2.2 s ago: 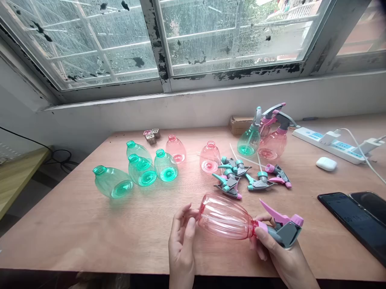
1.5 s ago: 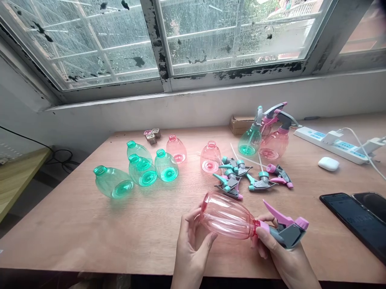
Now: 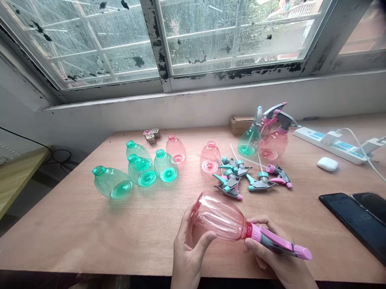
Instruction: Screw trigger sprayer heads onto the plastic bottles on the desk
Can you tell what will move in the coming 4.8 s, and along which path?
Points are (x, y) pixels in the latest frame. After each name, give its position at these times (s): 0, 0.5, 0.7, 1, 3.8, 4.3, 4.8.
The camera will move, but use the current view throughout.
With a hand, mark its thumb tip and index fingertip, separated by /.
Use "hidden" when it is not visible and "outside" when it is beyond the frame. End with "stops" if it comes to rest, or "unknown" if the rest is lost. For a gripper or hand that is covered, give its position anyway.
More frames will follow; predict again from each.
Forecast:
pink spray bottle with pink and grey trigger head: (227, 219) (221, 224) (219, 225) (222, 225) (274, 144) stops
left hand: (213, 226)/(197, 202) (209, 236)/(196, 200) (206, 231)/(194, 200) (212, 244)/(193, 200) unknown
right hand: (243, 235)/(245, 227) (240, 244)/(241, 228) (241, 246)/(235, 225) (245, 241)/(240, 225) (308, 126)/(320, 128) (285, 207)/(294, 200) (249, 197)/(251, 189)

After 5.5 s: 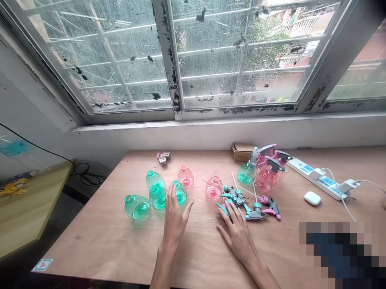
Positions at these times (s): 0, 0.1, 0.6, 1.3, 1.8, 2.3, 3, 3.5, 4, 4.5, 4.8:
green translucent plastic bottle: (179, 193) (180, 194) (192, 209) (198, 219) (201, 220) (214, 227) (216, 228) (216, 227) (216, 229) (213, 231) (213, 232)
teal and grey trigger sprayer head: (226, 208) (226, 208) (226, 216) (254, 216) (261, 234) (245, 236) (248, 240) (248, 239) (253, 241) (248, 249) (251, 252)
left hand: (190, 200)/(177, 184) (192, 195)/(177, 182) (199, 214)/(182, 202) (189, 239)/(197, 216) (189, 240)/(200, 216) (198, 244)/(214, 224) (199, 243)/(211, 224) (200, 243)/(211, 224) (221, 248)/(200, 216) (208, 243)/(205, 224) (216, 244)/(204, 226)
right hand: (221, 223)/(219, 208) (223, 223)/(219, 208) (224, 225)/(221, 211) (255, 224)/(251, 216) (266, 230)/(261, 229) (248, 233)/(243, 227) (233, 245)/(232, 237) (232, 245)/(234, 237) (235, 244)/(236, 235) (232, 250)/(231, 242) (234, 253)/(234, 247)

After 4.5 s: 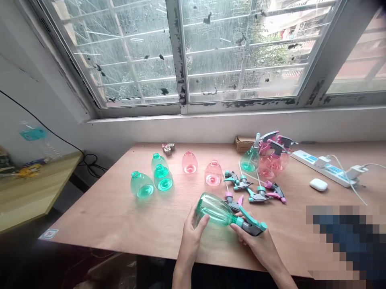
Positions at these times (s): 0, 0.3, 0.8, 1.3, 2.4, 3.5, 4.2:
green translucent plastic bottle: (215, 210) (215, 212) (218, 213) (224, 215) stops
teal and grey trigger sprayer head: (251, 227) (254, 228) (260, 232) (268, 226) (269, 223) (270, 225) (268, 228)
left hand: (209, 214)/(206, 199) (217, 215)/(205, 204) (218, 219)/(206, 205) (226, 228)/(211, 201) (225, 229)/(209, 202) (227, 228)/(210, 202) (227, 227)/(211, 202)
right hand: (233, 224)/(233, 219) (235, 225)/(236, 222) (237, 227)/(239, 222) (247, 221)/(247, 222) (249, 220)/(247, 223) (249, 221)/(250, 221) (245, 222)/(247, 218)

